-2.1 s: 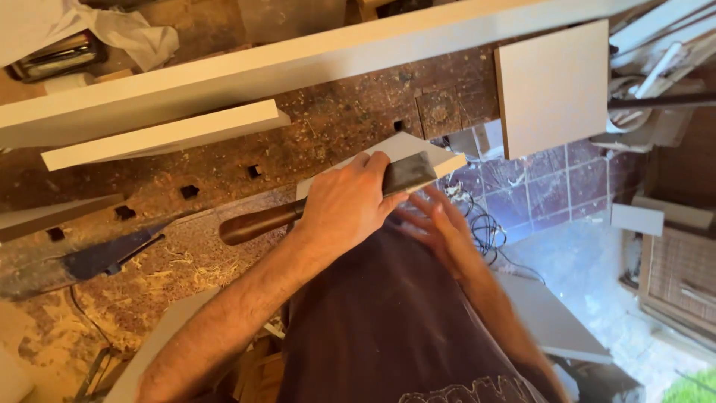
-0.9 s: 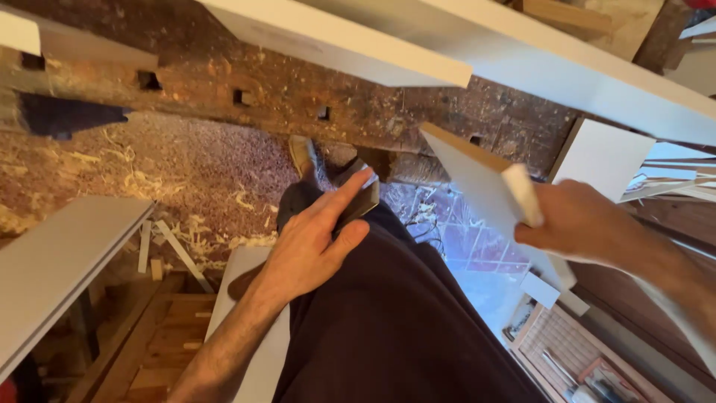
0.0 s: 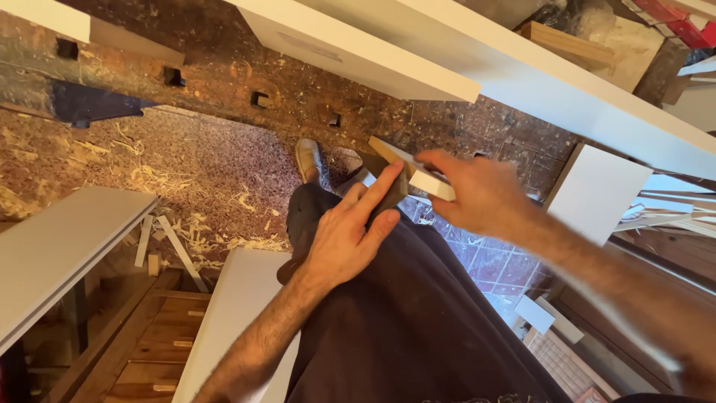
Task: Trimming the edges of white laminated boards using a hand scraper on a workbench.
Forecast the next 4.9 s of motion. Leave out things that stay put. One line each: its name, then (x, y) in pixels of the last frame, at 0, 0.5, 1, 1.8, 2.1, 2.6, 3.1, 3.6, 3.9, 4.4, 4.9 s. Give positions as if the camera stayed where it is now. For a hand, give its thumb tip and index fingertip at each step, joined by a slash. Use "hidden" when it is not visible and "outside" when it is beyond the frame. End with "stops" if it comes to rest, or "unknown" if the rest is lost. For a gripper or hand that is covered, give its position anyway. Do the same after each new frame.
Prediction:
wide chisel scraper with wooden handle: (349, 222) (368, 223) (388, 228) (399, 228) (399, 226) (378, 203) (373, 225) (380, 207) (319, 214) (317, 203) (324, 192)
plain square white laminated board: (436, 185) (442, 182) (468, 194) (472, 196) (473, 201) (470, 208) (467, 208) (452, 198) (451, 199) (468, 202) (476, 197)
left hand: (393, 213)/(395, 166) (407, 213)/(408, 163) (421, 215)/(414, 163) (429, 207)/(418, 164) (428, 208)/(415, 166) (420, 204)/(407, 197) (411, 224)/(425, 196) (416, 218)/(419, 167) (385, 232)/(406, 186) (390, 240)/(409, 210) (393, 236)/(413, 204)
right hand: (433, 202)/(425, 165) (427, 194)/(420, 163) (431, 194)/(416, 162) (428, 197)/(413, 164) (426, 203)/(412, 171) (420, 216)/(410, 179) (417, 222)/(411, 193) (500, 244)/(504, 206) (508, 239)/(500, 211) (508, 234)/(532, 212) (515, 224)/(533, 210)

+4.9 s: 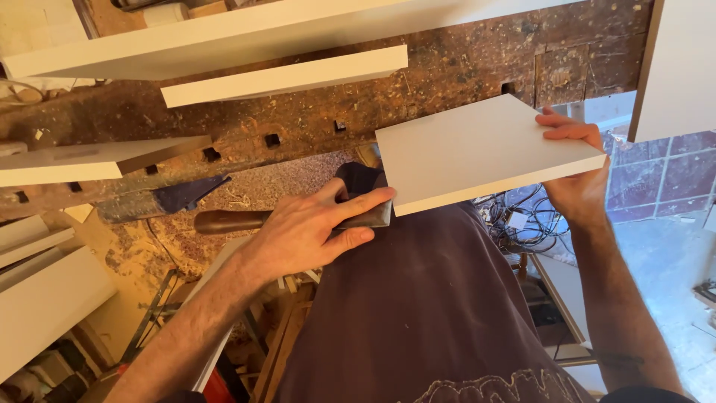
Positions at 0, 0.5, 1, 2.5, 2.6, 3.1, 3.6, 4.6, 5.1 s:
wide chisel scraper with wooden handle: (294, 217) (289, 203) (280, 225) (448, 193) (424, 193) (406, 169) (419, 179) (521, 184) (534, 194)
plain square white laminated board: (475, 151) (477, 147) (484, 146) (537, 128) (519, 133) (525, 120) (496, 169) outside outside
left hand: (371, 232)/(390, 191) (373, 224)/(392, 182) (402, 217)/(392, 177) (522, 200)/(505, 151) (490, 191)/(487, 151) (478, 160)/(478, 133) (491, 177)/(457, 156) (561, 184)/(530, 188) (565, 195)/(542, 196)
right hand: (530, 163)/(552, 138) (533, 153)/(554, 130) (541, 148)/(560, 129) (574, 144)/(588, 121) (557, 141)/(578, 113) (544, 177)/(553, 175) (500, 203)/(482, 193) outside outside

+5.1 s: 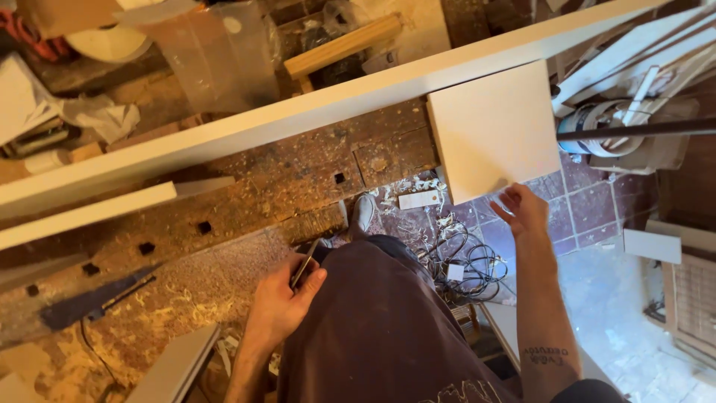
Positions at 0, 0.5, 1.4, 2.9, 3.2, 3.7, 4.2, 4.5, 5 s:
wide chisel scraper with wooden handle: (300, 274) (214, 314) (14, 393) (16, 335) outside outside (30, 311) (33, 304) (22, 306)
square white laminated board with ink stamp: (101, 210) (101, 210) (154, 239) (166, 253) (165, 252) (225, 230) (260, 227) stops
left hand: (321, 273)/(316, 273) (227, 311)/(222, 296) (3, 362)/outside (4, 325)/(23, 286) outside/(3, 286) (7, 338)/(49, 293) (82, 303)/(117, 265) (91, 298)/(128, 262) (96, 298)/(132, 261)
right hand: (509, 187)/(511, 190) (342, 208)/(340, 196) (124, 270)/(107, 251) (98, 284)/(87, 265) (101, 287)/(84, 268) (189, 270)/(167, 249) (258, 240)/(264, 205) (249, 238)/(260, 204) (242, 228)/(262, 202)

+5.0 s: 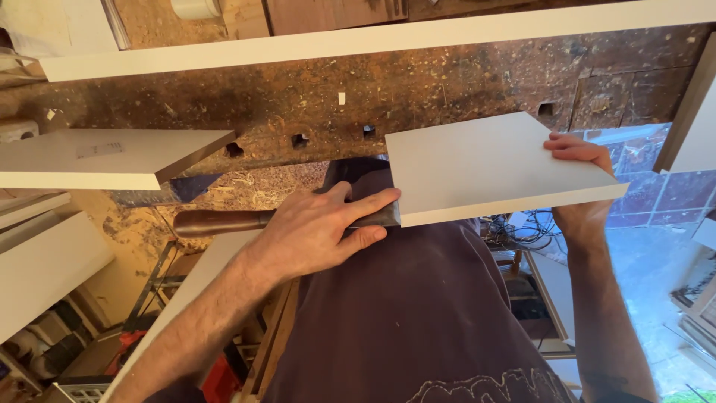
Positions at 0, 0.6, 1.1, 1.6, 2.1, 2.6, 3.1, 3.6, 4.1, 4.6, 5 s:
wide chisel scraper with wooden handle: (291, 219) (293, 228) (340, 219) (334, 229) (356, 243) (501, 180) (561, 161) (499, 184) (460, 205) (291, 178) (297, 186)
square white laminated board with ink stamp: (494, 168) (501, 174) (523, 165) (527, 169) (542, 157) (592, 132) (607, 122) (610, 141) (556, 177) (512, 210) (533, 212)
left hand: (382, 233)/(397, 191) (391, 247)/(403, 198) (412, 247)/(435, 207) (423, 252)/(436, 209) (491, 220)/(464, 189) (670, 170)/(601, 153) outside/(652, 148) (578, 187)/(567, 150) (568, 224)/(531, 189) (351, 150)/(331, 107) (311, 191)/(310, 178)
right hand: (543, 186)/(562, 156) (563, 192)/(565, 162) (581, 181)/(590, 143) (582, 183)/(595, 149) (585, 167)/(603, 139) (604, 142)/(611, 131) (612, 136)/(622, 127) outside (609, 236)/(566, 190) (530, 246)/(544, 241) (565, 269)/(595, 240)

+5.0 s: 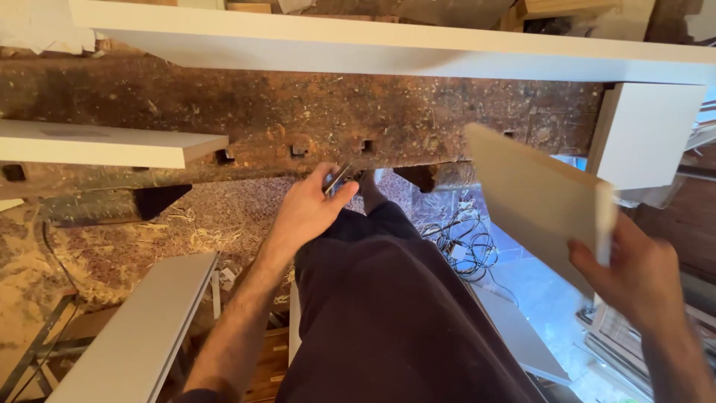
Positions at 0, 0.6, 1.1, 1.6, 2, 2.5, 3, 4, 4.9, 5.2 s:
wide chisel scraper with wooden handle: (333, 184) (309, 255) (338, 234) (365, 203) (371, 202) (358, 215) (335, 221) (350, 230) (555, 169) (573, 161)
square white laminated board with ink stamp: (543, 207) (414, 160) (420, 162) (440, 167) (447, 166) (460, 173) (471, 173) (507, 165) (560, 141) (556, 137)
left hand: (356, 184)/(342, 178) (343, 229)/(338, 180) (369, 205)/(363, 156) (382, 185)/(368, 148) (388, 188)/(374, 150) (378, 215)/(382, 176) (412, 227)/(428, 191) (455, 227)/(442, 191) (638, 161)/(585, 159) (645, 153)/(591, 152)
right hand: (580, 251)/(596, 225) (458, 184)/(454, 155) (420, 177)/(426, 150) (425, 187)/(429, 159) (424, 187)/(429, 162) (440, 193)/(443, 180) (518, 207)/(523, 174) (552, 164)/(586, 154) (594, 160)/(601, 146) (589, 154)/(590, 145)

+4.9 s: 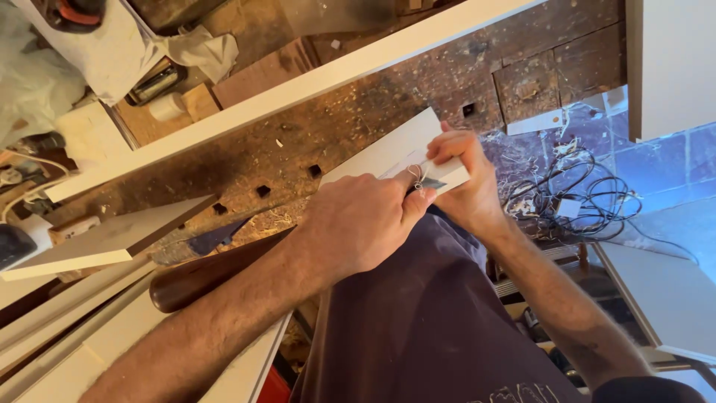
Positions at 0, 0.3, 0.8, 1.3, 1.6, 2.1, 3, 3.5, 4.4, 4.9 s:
wide chisel scraper with wooden handle: (302, 237) (316, 226) (315, 232) (288, 266) (309, 226) (315, 229) (353, 251) (296, 269) (299, 284) (203, 332)
plain square white laminated board: (679, 67) (679, 67) (679, 67) (679, 67) (679, 67) (679, 67) hidden hidden (400, 216) (295, 209)
square white laminated board with ink stamp: (397, 162) (406, 152) (406, 149) (391, 184) (400, 209) (669, 161) outside outside (469, 203) (335, 200)
plain square white laminated board: hidden hidden hidden hidden hidden hidden hidden hidden (402, 204) (307, 198)
left hand: (432, 192)/(407, 187) (452, 176)/(422, 173) (450, 178)/(407, 177) (357, 243)/(337, 228) (333, 223)/(334, 212) (335, 231)/(341, 225) (368, 258)/(365, 241) (311, 281)/(309, 269) (309, 285)/(315, 275) (222, 309)/(232, 299)
right hand: (413, 188)/(441, 159) (427, 173)/(439, 155) (414, 175)/(437, 157) (429, 230)/(426, 174) (413, 245)/(418, 230) (689, 231)/(701, 203) outside outside (488, 240)/(481, 223) (364, 228)/(366, 205)

